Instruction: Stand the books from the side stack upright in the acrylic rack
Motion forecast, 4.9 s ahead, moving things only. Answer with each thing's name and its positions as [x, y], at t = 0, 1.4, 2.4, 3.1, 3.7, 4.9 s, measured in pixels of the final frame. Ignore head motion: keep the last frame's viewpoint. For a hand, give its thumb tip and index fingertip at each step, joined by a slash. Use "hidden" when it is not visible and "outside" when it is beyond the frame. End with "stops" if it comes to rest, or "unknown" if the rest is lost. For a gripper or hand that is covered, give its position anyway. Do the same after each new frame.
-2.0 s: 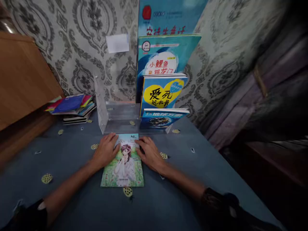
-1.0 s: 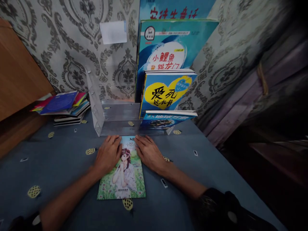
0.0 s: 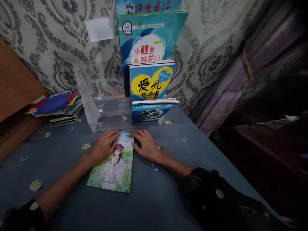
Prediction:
green paperback with girl on cover: [114, 160] [108, 173] [95, 169] [98, 165] [96, 165] [99, 157]
left hand: [117, 139]/[122, 134] [136, 185]/[143, 172] [121, 164]/[112, 153] [111, 152]/[110, 143] [78, 199]/[87, 163] [119, 150]/[119, 133]
right hand: [132, 143]/[129, 135] [141, 156]/[133, 151] [126, 155]/[119, 153] [118, 142]/[114, 139] [118, 149]/[111, 145] [120, 150]/[114, 143]

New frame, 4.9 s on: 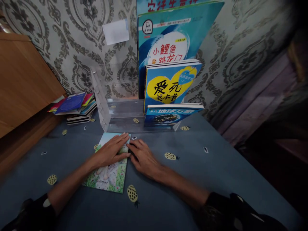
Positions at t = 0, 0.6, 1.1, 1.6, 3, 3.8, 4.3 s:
green paperback with girl on cover: [109, 160] [110, 159] [109, 160] [109, 161] [134, 163] [139, 173] [139, 174]
left hand: [130, 155]/[130, 137] [121, 177]/[126, 155] [110, 180]/[116, 159] [100, 147]/[98, 139] [125, 133]/[128, 136] [124, 188]/[136, 175] [114, 187]/[137, 181]
right hand: [130, 154]/[124, 147] [130, 154]/[123, 148] [120, 176]/[114, 166] [123, 179]/[117, 168] [152, 151]/[140, 144] [163, 175]/[152, 172] [164, 177]/[151, 175]

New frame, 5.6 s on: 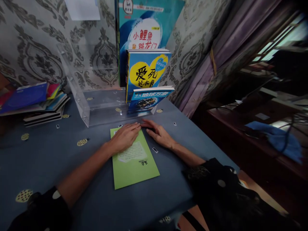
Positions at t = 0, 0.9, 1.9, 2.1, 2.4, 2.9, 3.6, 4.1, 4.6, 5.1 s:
left hand: [139, 133]/[142, 128] [153, 191]/[161, 176] [153, 178]/[152, 169] [154, 182]/[153, 168] [140, 171]/[143, 162] [121, 146]/[122, 134] [120, 147]/[122, 134] [121, 146]/[120, 134] stops
right hand: [146, 131]/[141, 120] [140, 138]/[135, 130] [138, 145]/[133, 135] [140, 153]/[133, 140] [145, 165]/[136, 149] [135, 147]/[130, 131] [150, 172]/[143, 149] [155, 175]/[148, 155] stops

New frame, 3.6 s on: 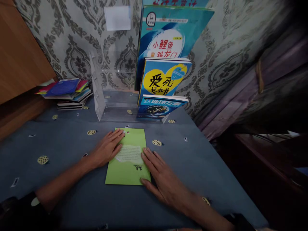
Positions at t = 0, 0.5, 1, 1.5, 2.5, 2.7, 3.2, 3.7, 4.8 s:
green paperback with girl on cover: [129, 153] [129, 154] [129, 155] [129, 154] [129, 154] [129, 154] [129, 154] [130, 166] [148, 170]
left hand: [121, 144]/[126, 134] [122, 144]/[124, 133] [122, 144]/[123, 131] [122, 144]/[123, 132] [121, 144]/[123, 132] [121, 144]/[124, 131] [122, 144]/[124, 132] [123, 153]/[126, 139] unknown
right hand: [143, 178]/[140, 153] [146, 182]/[143, 159] [146, 183]/[142, 160] [147, 182]/[142, 160] [147, 181]/[143, 160] [147, 181]/[142, 160] [143, 184]/[137, 164] [146, 205]/[139, 178] [166, 177]/[158, 158]

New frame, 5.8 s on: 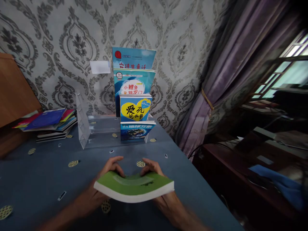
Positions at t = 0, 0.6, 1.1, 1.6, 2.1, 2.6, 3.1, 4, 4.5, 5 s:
green paperback with girl on cover: [133, 187] [136, 170] [138, 123] [137, 125] [136, 129] stops
left hand: [119, 182]/[121, 159] [125, 170]/[126, 149] [128, 126]/[127, 120] [126, 123]/[127, 122] [125, 127]/[123, 131] [122, 128]/[122, 129] [122, 129]/[122, 130] [121, 128]/[122, 129] [121, 128]/[122, 129] [121, 124]/[121, 126]
right hand: [143, 183]/[142, 161] [144, 171]/[144, 152] [147, 127]/[144, 120] [146, 124]/[144, 120] [147, 126]/[147, 126] [147, 125]/[146, 124] [147, 124]/[145, 126] [147, 125]/[145, 125] [147, 125]/[144, 125] [149, 121]/[146, 122]

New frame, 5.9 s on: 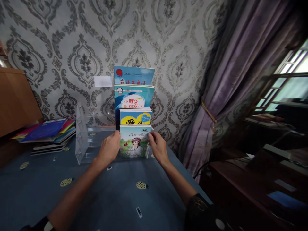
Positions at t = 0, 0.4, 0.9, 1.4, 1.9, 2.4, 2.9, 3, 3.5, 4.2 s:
thin royal blue book: [47, 130] [47, 130] [47, 130] [47, 130] [47, 130] [47, 130] [47, 130] [47, 130] [40, 130] [40, 138]
left hand: [120, 136]/[120, 139] [120, 133]/[120, 137] [120, 133]/[120, 137] [120, 133]/[120, 136] [120, 134]/[120, 135] [121, 133]/[119, 133] [120, 131]/[121, 131] [118, 133]/[119, 131] [55, 137]/[54, 133] [38, 157]/[48, 150]
right hand: [149, 134]/[147, 135] [150, 130]/[147, 136] [150, 131]/[147, 131] [151, 131]/[148, 131] [151, 131]/[148, 131] [152, 130]/[149, 129] [152, 133]/[150, 129] [151, 134]/[150, 128] [147, 163]/[146, 160] [120, 187]/[118, 189]

